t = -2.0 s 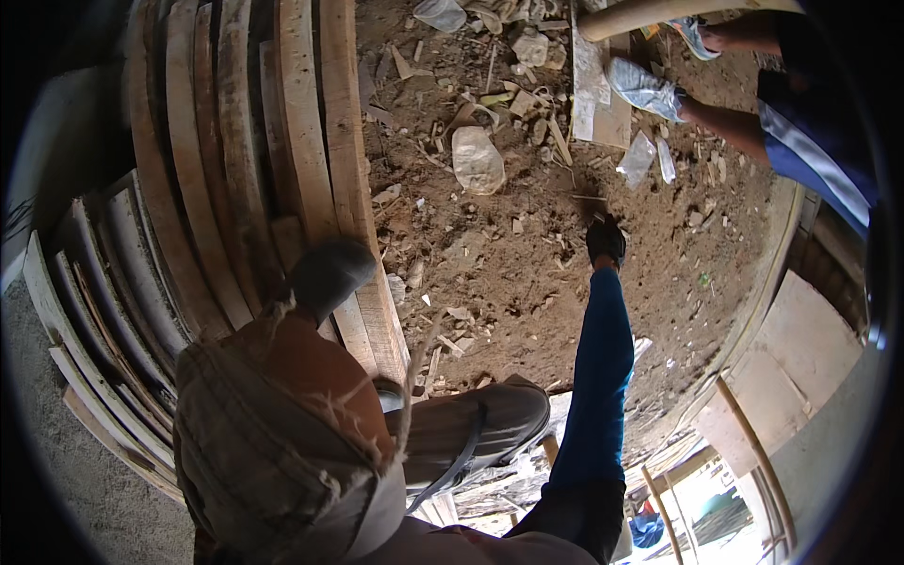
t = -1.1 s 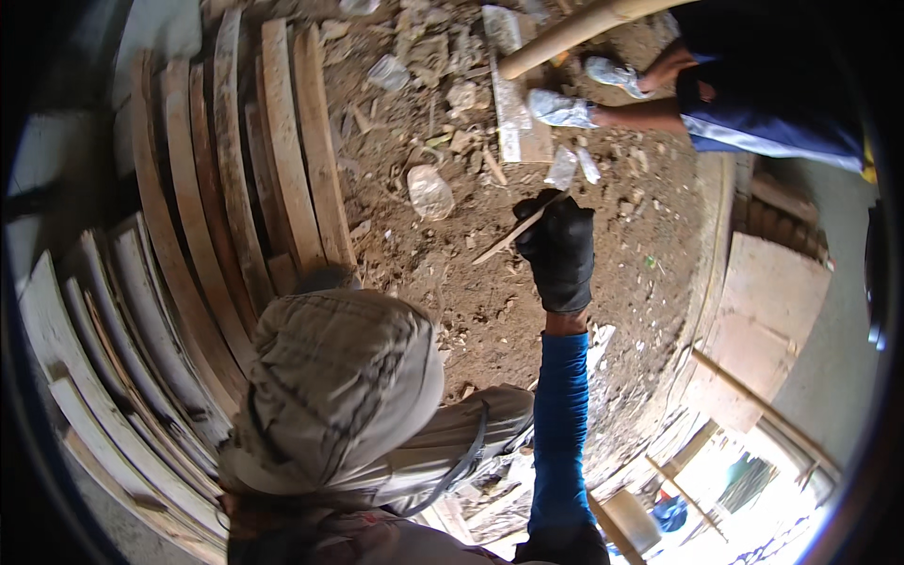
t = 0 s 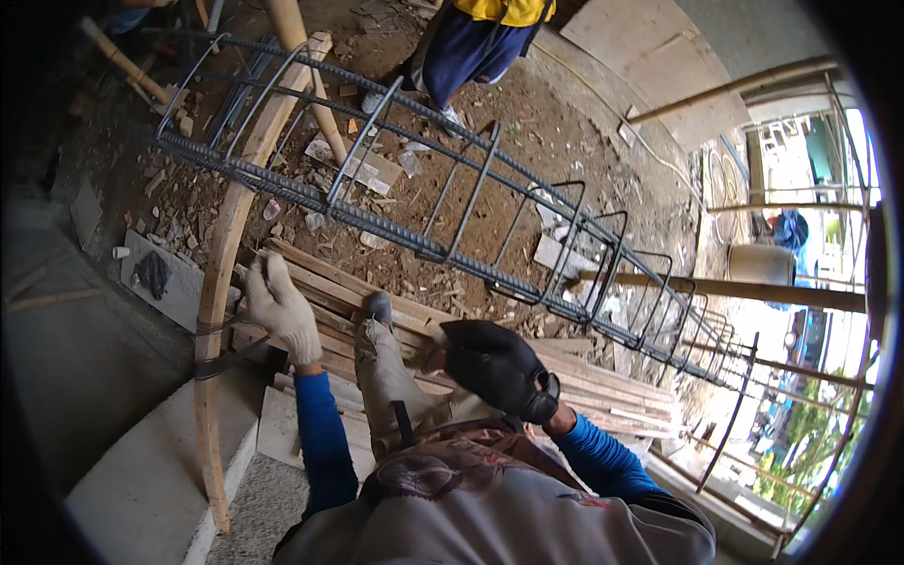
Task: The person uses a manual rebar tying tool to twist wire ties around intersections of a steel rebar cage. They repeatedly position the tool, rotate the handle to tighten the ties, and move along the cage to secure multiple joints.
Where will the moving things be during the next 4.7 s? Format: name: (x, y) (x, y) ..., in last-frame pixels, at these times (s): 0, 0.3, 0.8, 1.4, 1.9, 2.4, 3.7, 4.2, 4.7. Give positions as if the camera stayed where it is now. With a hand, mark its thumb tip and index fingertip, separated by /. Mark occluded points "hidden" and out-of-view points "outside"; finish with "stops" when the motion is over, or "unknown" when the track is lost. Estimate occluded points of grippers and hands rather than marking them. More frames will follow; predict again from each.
short flat wooden stick: (436, 335) (520, 318) (474, 289) (407, 247) (424, 238) (411, 230) (406, 225) stops
left hand: (277, 259)/(276, 257) (439, 342)/(441, 334) (386, 255)/(396, 247) (367, 216)/(372, 238) (358, 199)/(362, 226) (357, 196)/(358, 217) (366, 198)/(366, 211) stops
right hand: (457, 362)/(451, 336) (513, 351)/(517, 323) (408, 256)/(402, 232) (435, 291)/(439, 249) (472, 267)/(475, 226) (464, 268)/(468, 232) (449, 262)/(460, 225) (437, 253)/(437, 226) (435, 253)/(439, 228)

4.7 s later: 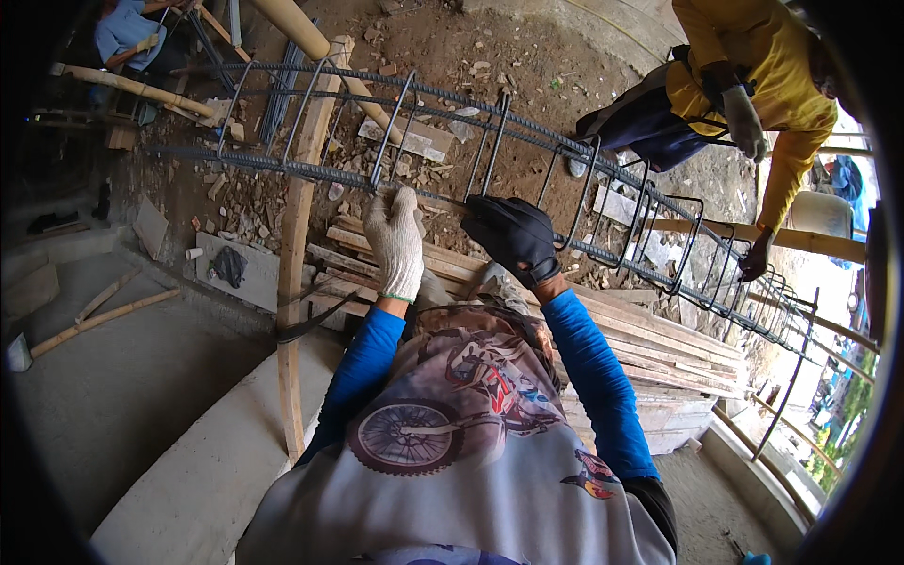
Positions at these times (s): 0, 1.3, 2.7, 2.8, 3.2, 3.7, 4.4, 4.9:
short flat wooden stick: (441, 205) (605, 306) (655, 342) (662, 337) (630, 318) (556, 346) (502, 363) (493, 369)
left hand: (407, 186)/(408, 196) (537, 240)/(548, 244) (500, 209)/(521, 196) (518, 218)/(534, 203) (506, 203)/(530, 199) (405, 236)/(429, 218) (531, 277)/(536, 259) (564, 349)/(578, 337)
right hand: (471, 226)/(473, 203) (587, 327)/(599, 323) (634, 357)/(625, 366) (643, 357)/(637, 357) (613, 358)/(628, 341) (543, 322)/(545, 309) (496, 373)/(491, 374) (479, 375)/(473, 373)

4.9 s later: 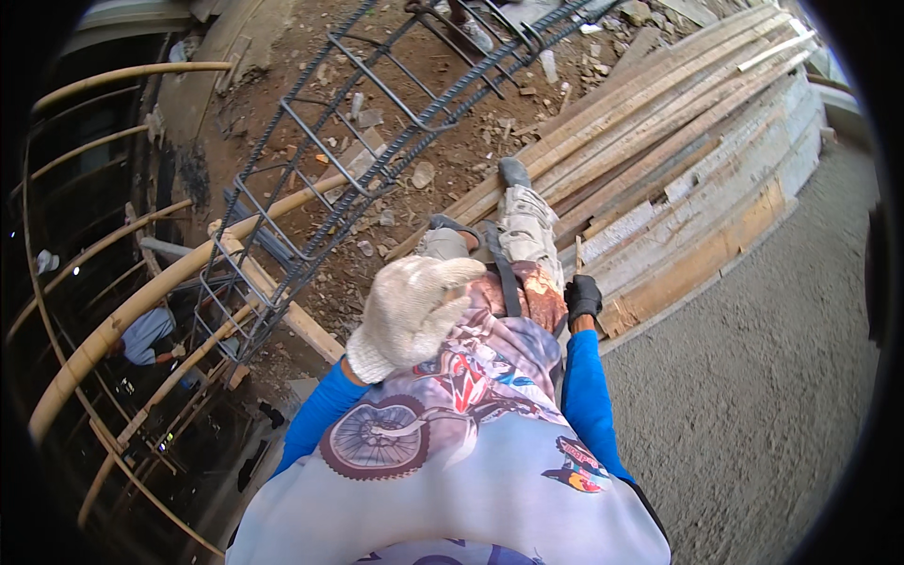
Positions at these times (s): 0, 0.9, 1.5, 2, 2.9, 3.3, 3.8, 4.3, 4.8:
short flat wooden stick: (578, 258) (410, 170) (418, 79) (398, 76) (403, 67) (335, 129) stops
thin tie wire: hidden hidden hidden hidden hidden hidden (359, 311) (321, 319) (290, 319)
left hand: (467, 301)/(474, 270) (287, 381)/(272, 368) (350, 359)/(323, 339) (322, 358)/(295, 344) (315, 368)/(288, 355) (256, 362)/(272, 324) (333, 304)/(356, 293) (308, 327)/(334, 308) (288, 327)/(307, 317)
right hand: (573, 273)/(568, 276) (503, 138)/(494, 126) (455, 26)/(446, 26) (433, 39)/(417, 39) (430, 3)/outside (373, 327)/(328, 298) (430, 372)/(415, 355) (434, 359)/(417, 350) (425, 376)/(414, 361)

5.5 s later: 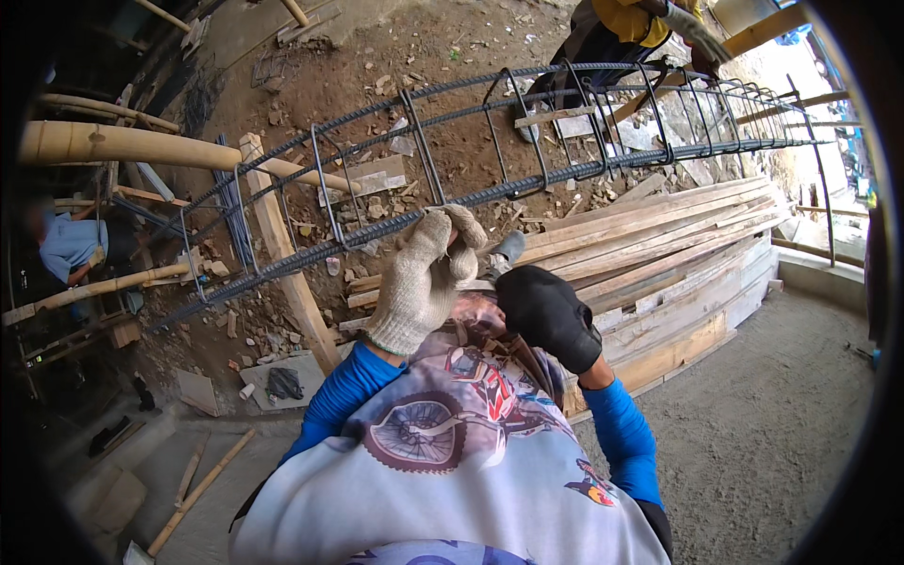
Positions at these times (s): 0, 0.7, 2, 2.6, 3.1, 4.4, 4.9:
thin tie wire: (435, 210) (399, 192) (481, 272) (458, 221) (466, 218) (457, 211) (463, 214)
left hand: (431, 213)/(461, 216) (385, 201)/(412, 202) (459, 250)/(470, 255) (459, 229)/(468, 228) (463, 221)/(467, 205) (466, 216)/(474, 216) (458, 219)/(468, 227)
right hand: (502, 319)/(493, 300) (484, 325)/(477, 308) (491, 301)/(498, 278) (455, 194)/(453, 164) (476, 190)/(475, 158) (462, 213)/(461, 181) (498, 236)/(499, 214)

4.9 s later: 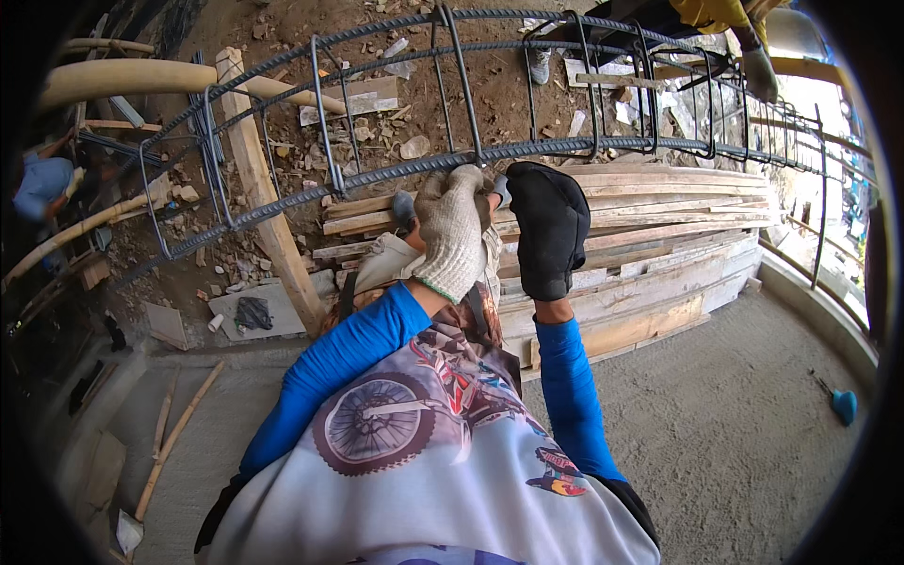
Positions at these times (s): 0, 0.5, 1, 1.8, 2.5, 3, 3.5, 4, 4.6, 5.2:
thin tie wire: (477, 165) (473, 168) (468, 165) (481, 159) (495, 164) (497, 165) (491, 179) (514, 165) (493, 171) (470, 178)
left hand: (471, 169)/(481, 181) (458, 172)/(467, 185) (453, 170)/(461, 188) (483, 171)/(480, 183) (483, 176)/(491, 177) (488, 180)/(494, 179) (491, 204)/(500, 228) (558, 154)/(578, 178) (601, 196)/(620, 251) (433, 197)/(447, 229)
right hand: (514, 196)/(520, 172) (480, 194)/(480, 177) (460, 150)/(452, 133) (520, 148)/(502, 130) (501, 176)/(505, 159) (503, 186)/(504, 164) (509, 196)/(508, 172) (526, 244)/(523, 222) (526, 242)/(520, 224) (517, 166)/(508, 154)

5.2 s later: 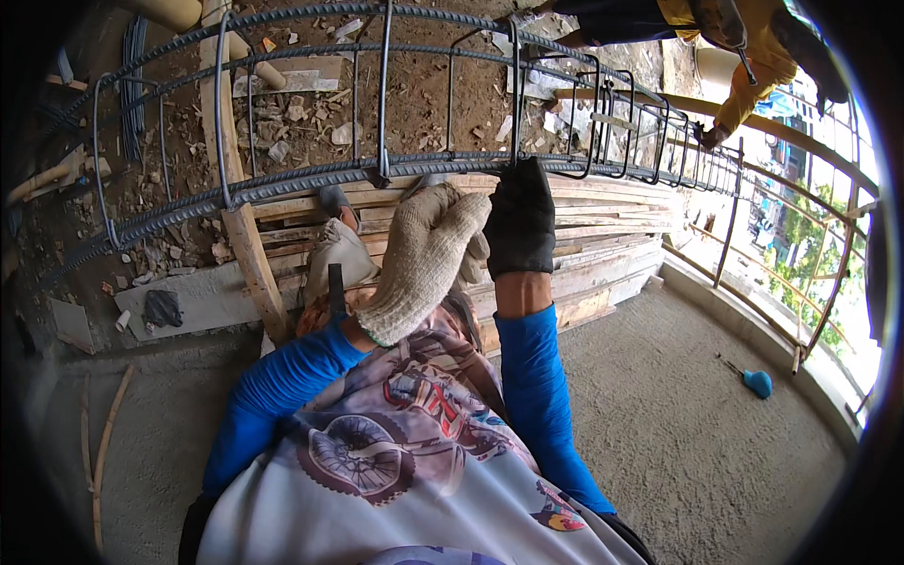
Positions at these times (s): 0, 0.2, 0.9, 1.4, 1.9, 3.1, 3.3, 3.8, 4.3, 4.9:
steel rebar tying pincers: hidden hidden hidden hidden hidden (592, 282) (544, 285) (530, 254) (529, 250) (529, 234)
thin tie wire: (494, 184) (493, 194) hidden hidden hidden (520, 185) (520, 185) (520, 185) (520, 185) (513, 172)
left hand: (480, 199)/(481, 230) (470, 193)/(467, 220) (418, 181)/(418, 191) (440, 209)/(431, 218) (496, 240)/(483, 251) (528, 256)/(515, 248) (546, 293)/(536, 285) (534, 252)/(528, 265) (528, 246)/(526, 249) (545, 219)/(545, 243)
right hand: (522, 177)/(516, 164) (501, 209)/(501, 197) (496, 205)/(495, 184) (472, 183)/(482, 176) (584, 163)/(604, 155) (592, 327)/(575, 308) (563, 347)/(540, 318) (562, 308)/(524, 287) (554, 317)/(522, 284) (540, 342)/(535, 347)

